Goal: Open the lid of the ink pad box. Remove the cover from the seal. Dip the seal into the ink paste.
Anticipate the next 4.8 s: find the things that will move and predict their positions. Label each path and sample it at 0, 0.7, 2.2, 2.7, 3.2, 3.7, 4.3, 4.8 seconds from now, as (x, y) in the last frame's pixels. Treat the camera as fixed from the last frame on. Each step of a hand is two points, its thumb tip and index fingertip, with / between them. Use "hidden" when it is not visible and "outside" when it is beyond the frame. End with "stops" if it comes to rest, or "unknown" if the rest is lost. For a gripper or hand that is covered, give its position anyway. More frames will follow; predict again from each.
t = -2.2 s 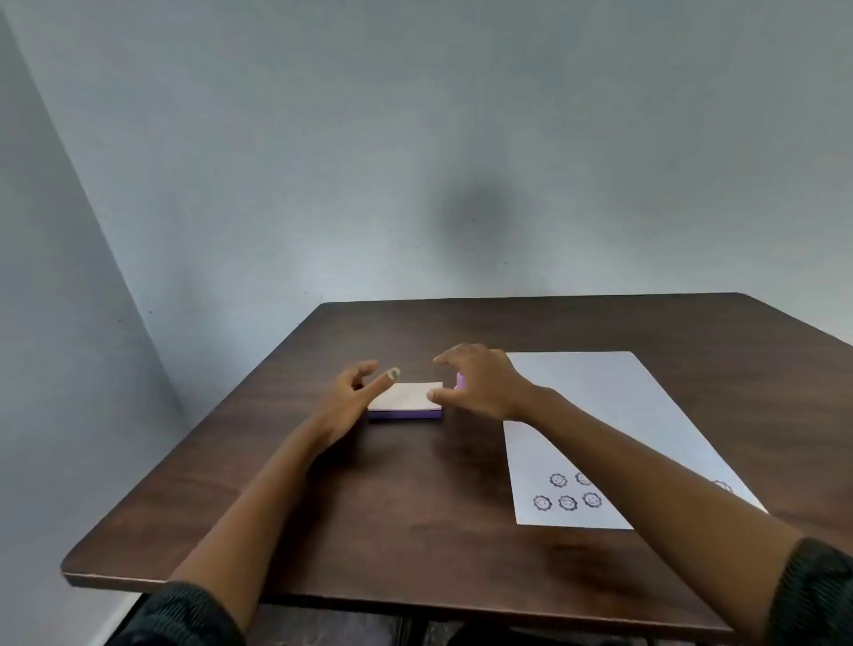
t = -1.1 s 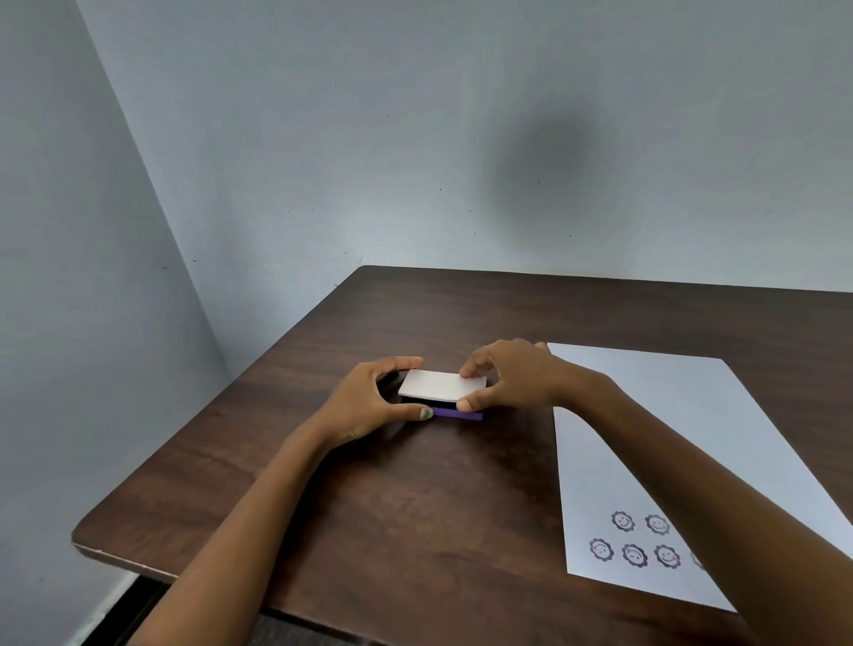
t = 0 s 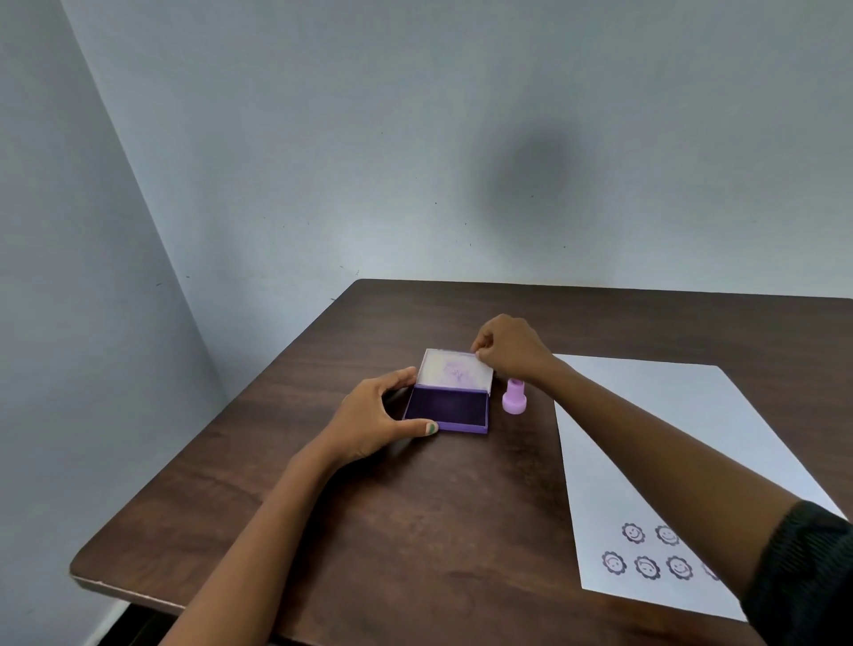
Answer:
pink seal stamp: (514, 394) (514, 394) (580, 347) (572, 341) (584, 338) (581, 341) (556, 354) (460, 370)
pink seal cover with yellow smiley: (514, 409) (514, 409) (561, 345) (559, 337) (534, 399) stops
left hand: (438, 429)/(416, 366) (437, 429)/(424, 369) (569, 360)/(564, 321) (560, 335)/(553, 310) (551, 394)/(545, 386) (542, 372)/(536, 372) (400, 371)/(401, 358) (411, 413)/(418, 374)
right hand: (485, 350)/(475, 354) (482, 341)/(477, 347) (581, 348)/(559, 333) (578, 344)/(563, 327) (589, 342)/(580, 321) (588, 343)/(578, 323) (563, 349)/(553, 336) (463, 358)/(461, 358)

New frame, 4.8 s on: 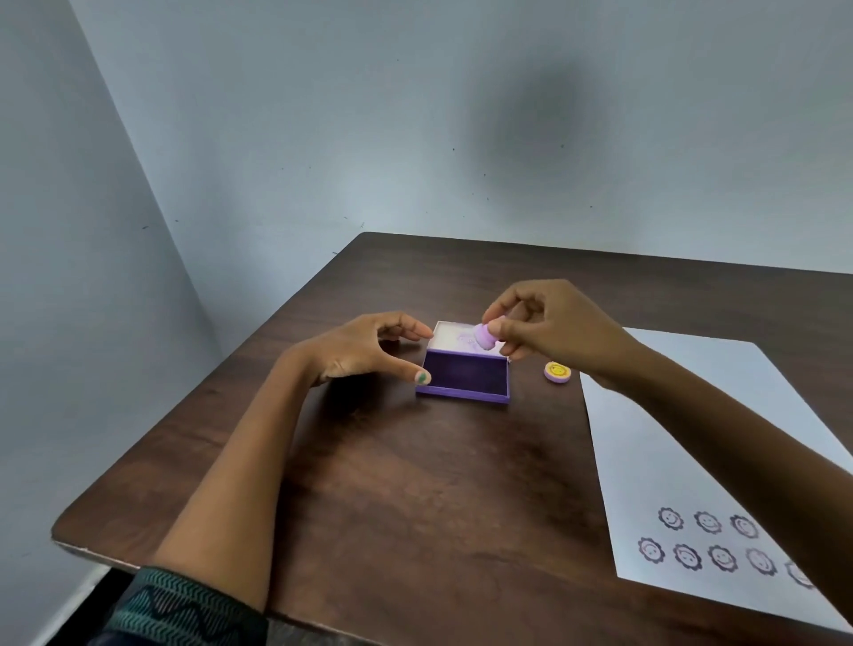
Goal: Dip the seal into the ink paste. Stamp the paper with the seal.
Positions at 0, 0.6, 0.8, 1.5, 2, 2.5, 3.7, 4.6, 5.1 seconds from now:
purple ink pad box with white lid: (465, 366) (463, 381) (462, 383) (465, 384) (467, 385) (468, 383) (464, 388) (470, 368) (463, 368)
pink seal stamp: (488, 334) (438, 353) (438, 355) (438, 357) (436, 358) (438, 358) (435, 357) (453, 319) (485, 332)
right hand: (489, 322)/(486, 321) (425, 341)/(429, 335) (425, 346)/(433, 341) (426, 348)/(425, 344) (426, 350)/(426, 347) (426, 350)/(428, 345) (427, 345)/(430, 348) (459, 310)/(451, 305) (503, 331)/(477, 317)

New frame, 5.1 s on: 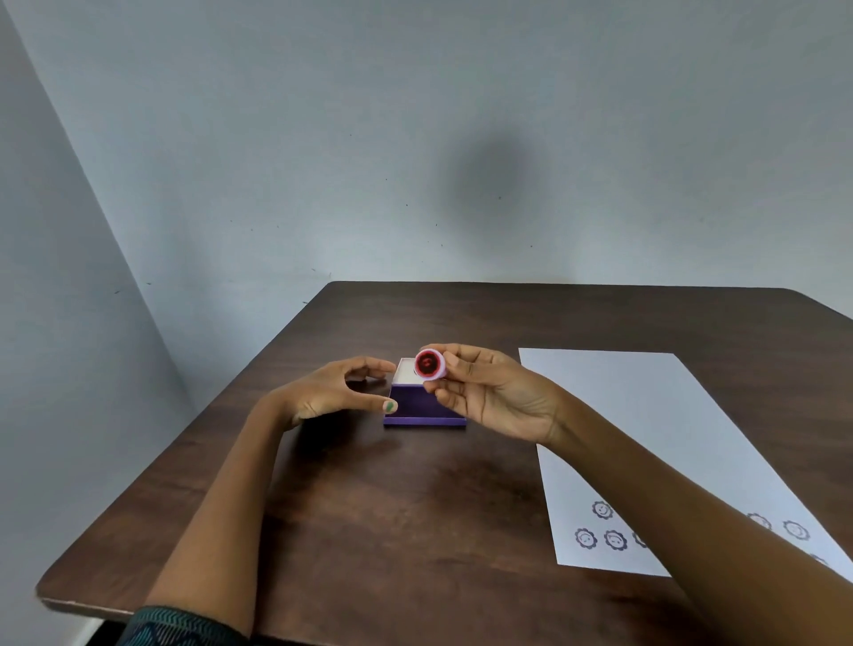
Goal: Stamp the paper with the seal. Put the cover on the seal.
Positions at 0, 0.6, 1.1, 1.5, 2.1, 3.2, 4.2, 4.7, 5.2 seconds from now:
pink seal stamp: (431, 364) (576, 424) (592, 483) (580, 492) (576, 494) (577, 493) (592, 467) (642, 455) (577, 360)
left hand: (393, 409)/(398, 372) (535, 420)/(527, 382) (573, 543)/(576, 428) (576, 542)/(575, 428) (577, 547)/(580, 433) (580, 547)/(581, 440) (575, 541)/(574, 431) (572, 535)/(570, 425) (516, 370)/(514, 355)
right hand: (445, 362)/(422, 352) (573, 416)/(561, 410) (575, 481)/(566, 469) (561, 492)/(551, 479) (555, 495)/(545, 481) (559, 496)/(551, 487) (581, 461)/(575, 456) (665, 450)/(635, 438) (584, 349)/(575, 343)

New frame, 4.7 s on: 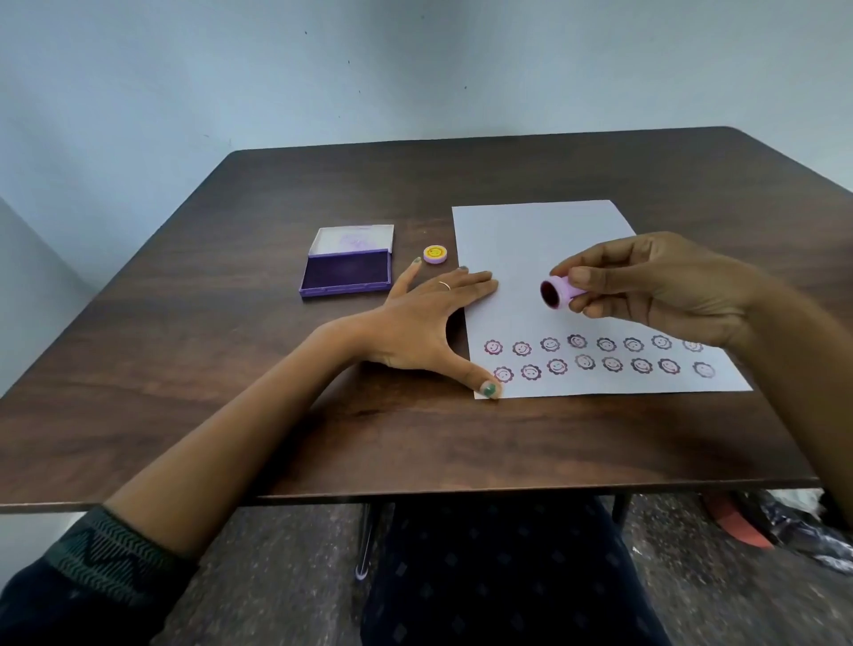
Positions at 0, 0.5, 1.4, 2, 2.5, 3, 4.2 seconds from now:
pink seal stamp: (560, 290) (499, 199) (475, 207) (477, 179) (469, 187) (465, 191) (445, 221)
pink seal cover with yellow smiley: (435, 253) (435, 253) (434, 252) (400, 164) (452, 180) (450, 189) (434, 229)
left hand: (492, 374)/(497, 276) (434, 219)/(435, 204) (443, 240)/(444, 235) (391, 148)/(407, 164) (452, 177)/(452, 163) (453, 193)/(445, 166) (369, 178)/(365, 168)
right hand: (581, 281)/(554, 275) (506, 185)/(497, 179) (483, 197)/(476, 189) (490, 172)/(477, 162) (478, 177)/(458, 171) (472, 182)/(455, 174) (439, 208)/(445, 198)

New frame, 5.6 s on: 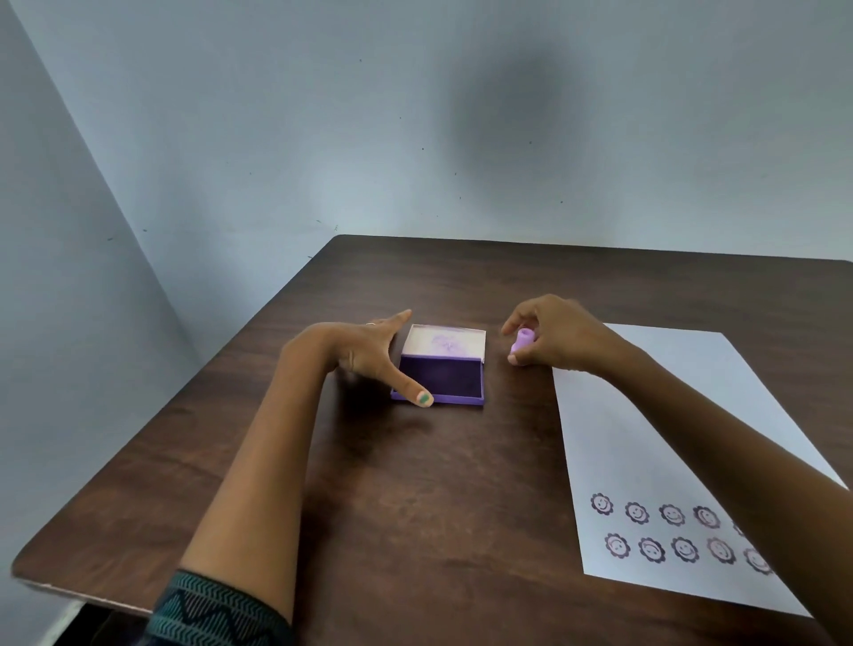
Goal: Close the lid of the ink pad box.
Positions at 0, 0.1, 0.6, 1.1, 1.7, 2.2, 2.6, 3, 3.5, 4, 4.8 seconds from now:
purple ink pad box with white lid: (443, 366) (442, 366) (435, 367) (430, 363) (424, 382) (426, 385) (428, 382) (429, 384) (429, 386) (440, 394) (446, 402)
left hand: (427, 399)/(412, 310) (424, 403)/(409, 314) (418, 403)/(405, 322) (419, 400)/(410, 322) (418, 404)/(410, 325) (419, 400)/(428, 348) (415, 400)/(429, 351) (411, 402)/(433, 352) (411, 400)/(427, 349) (406, 393)/(427, 353) (408, 386)/(423, 353)
right hand: (505, 349)/(503, 329) (489, 336)/(496, 317) (471, 320)/(471, 317) (468, 300)/(464, 302) (459, 350)/(450, 350) (450, 377)/(452, 343) (447, 405)/(437, 341) (449, 408)/(446, 356) (451, 395)/(451, 364) (471, 406)/(448, 360) (478, 392)/(469, 396)

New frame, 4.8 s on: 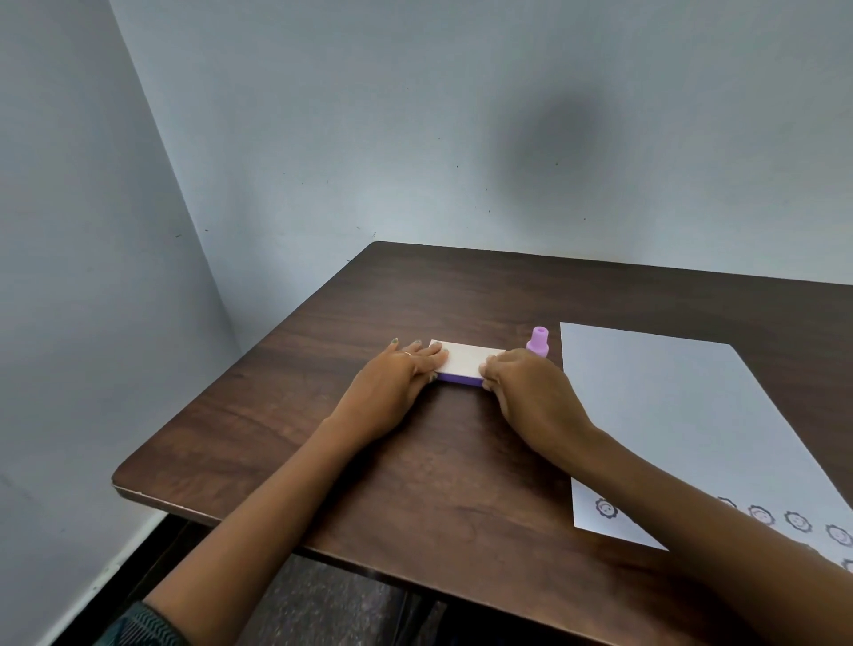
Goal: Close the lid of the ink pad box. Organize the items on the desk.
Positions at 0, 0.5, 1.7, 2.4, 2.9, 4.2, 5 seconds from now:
purple ink pad box with white lid: (462, 364) (467, 363) (468, 352) (470, 349) (472, 344) (468, 349) (472, 331)
white paper sheet with stamp marks: (680, 433) (680, 433) (680, 433) (680, 433) (680, 433) (655, 433) (658, 423)
left hand: (431, 368)/(446, 341) (437, 369)/(447, 337) (442, 371)/(446, 356) (485, 374)/(476, 336) (490, 367)/(480, 323) (495, 386)/(480, 345) (524, 354)/(507, 311)
right hand: (493, 376)/(485, 381) (486, 376)/(490, 354) (501, 424)/(487, 382) (590, 368)/(599, 343) (537, 330)/(529, 339) (611, 435)/(632, 348) (604, 348)/(630, 323)

